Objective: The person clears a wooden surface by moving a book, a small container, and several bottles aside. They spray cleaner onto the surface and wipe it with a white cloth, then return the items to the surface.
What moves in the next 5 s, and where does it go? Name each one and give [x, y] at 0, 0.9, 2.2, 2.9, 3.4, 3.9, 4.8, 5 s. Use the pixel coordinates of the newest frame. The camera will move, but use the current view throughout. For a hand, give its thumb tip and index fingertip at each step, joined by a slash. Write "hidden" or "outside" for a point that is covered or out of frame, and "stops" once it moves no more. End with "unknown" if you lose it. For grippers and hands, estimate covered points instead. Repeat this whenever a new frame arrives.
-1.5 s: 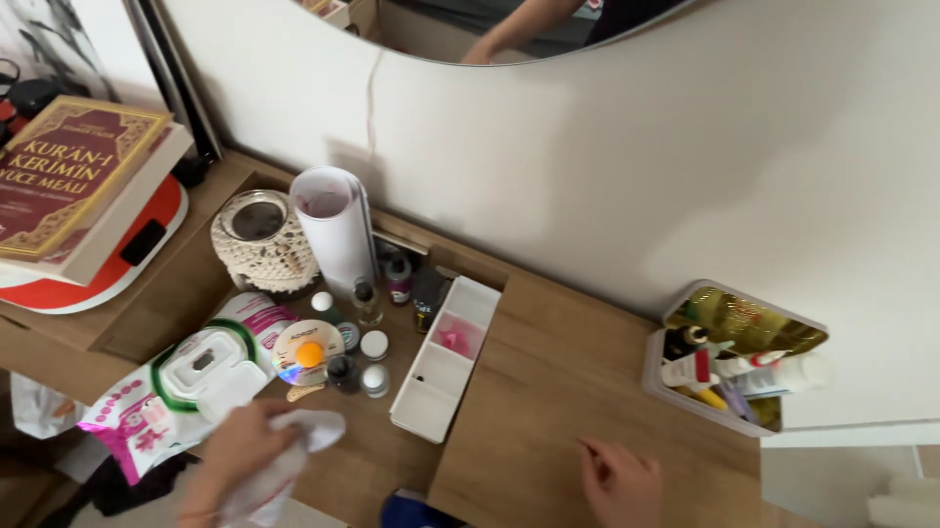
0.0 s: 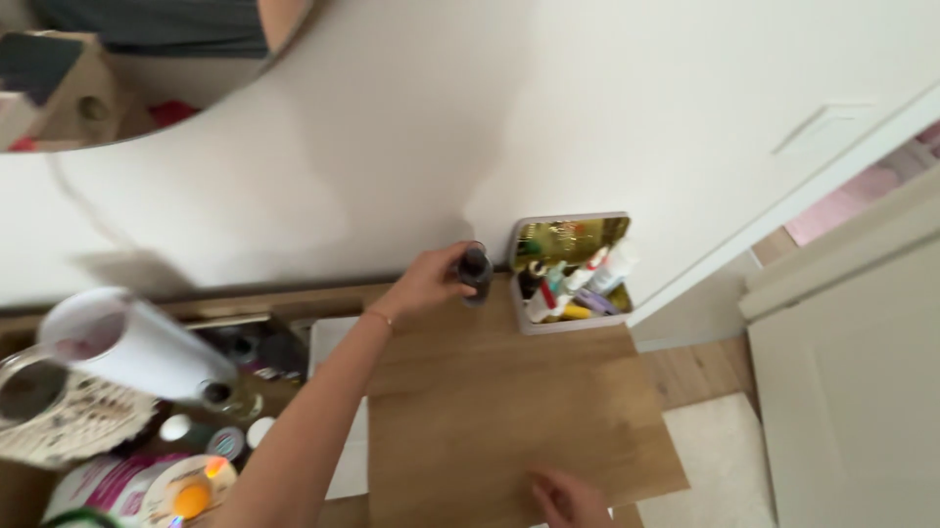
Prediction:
dark purple spray bottle: [473, 274] [470, 270] [462, 269] [462, 269] [459, 264] [450, 265] [417, 264] [418, 269]
pale yellow spray bottle: [232, 399] [232, 399] [220, 371] [419, 271] [417, 272] [412, 272] [386, 271] [385, 273]
left hand: [463, 296]/[480, 251] [460, 289]/[474, 238] [188, 396]/[146, 345] [420, 283]/[411, 245] [411, 297]/[409, 241] [392, 303]/[391, 241] [385, 299]/[365, 262] [384, 302]/[357, 263]
right hand: [538, 495]/[532, 475] [537, 486]/[532, 467] [423, 465]/[411, 441] [476, 400]/[479, 376] [451, 305]/[479, 261] [438, 299]/[462, 265] [398, 297]/[418, 260] [401, 297]/[424, 259]

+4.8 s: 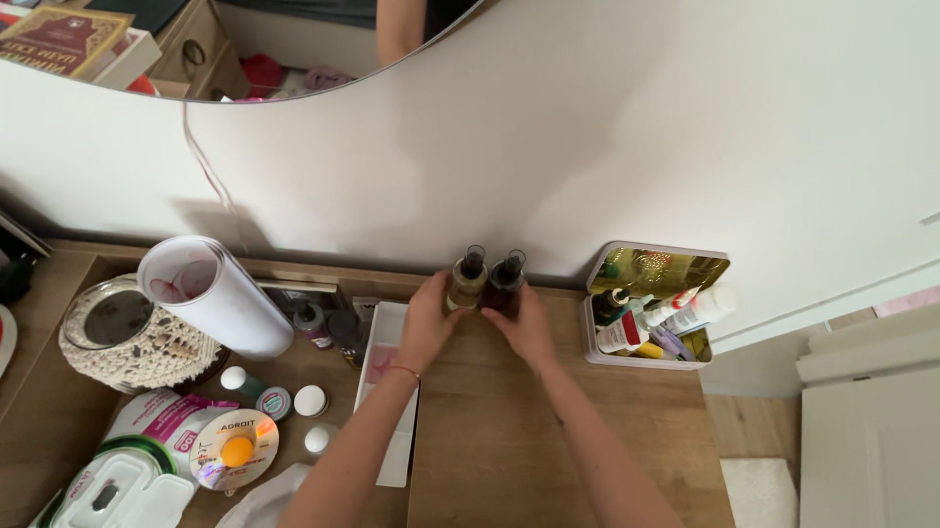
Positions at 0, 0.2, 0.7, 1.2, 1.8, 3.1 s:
small green bottle with white cap: [244, 384] [244, 384] [244, 384] [245, 387] [295, 406] hidden
small clear bottle with white cap: [319, 439] [319, 439] [319, 439] [362, 421] [438, 391] [577, 307]
left hand: [468, 311]/[454, 271] [466, 314]/[447, 271] [209, 419]/[212, 394] [223, 382]/[233, 371] [256, 427]/[273, 391] [551, 303]/[562, 292]
right hand: [480, 311]/[504, 277] [481, 311]/[509, 276] [502, 415]/[508, 378] [313, 440]/[298, 427] [443, 414]/[435, 370] [587, 308]/[580, 289]

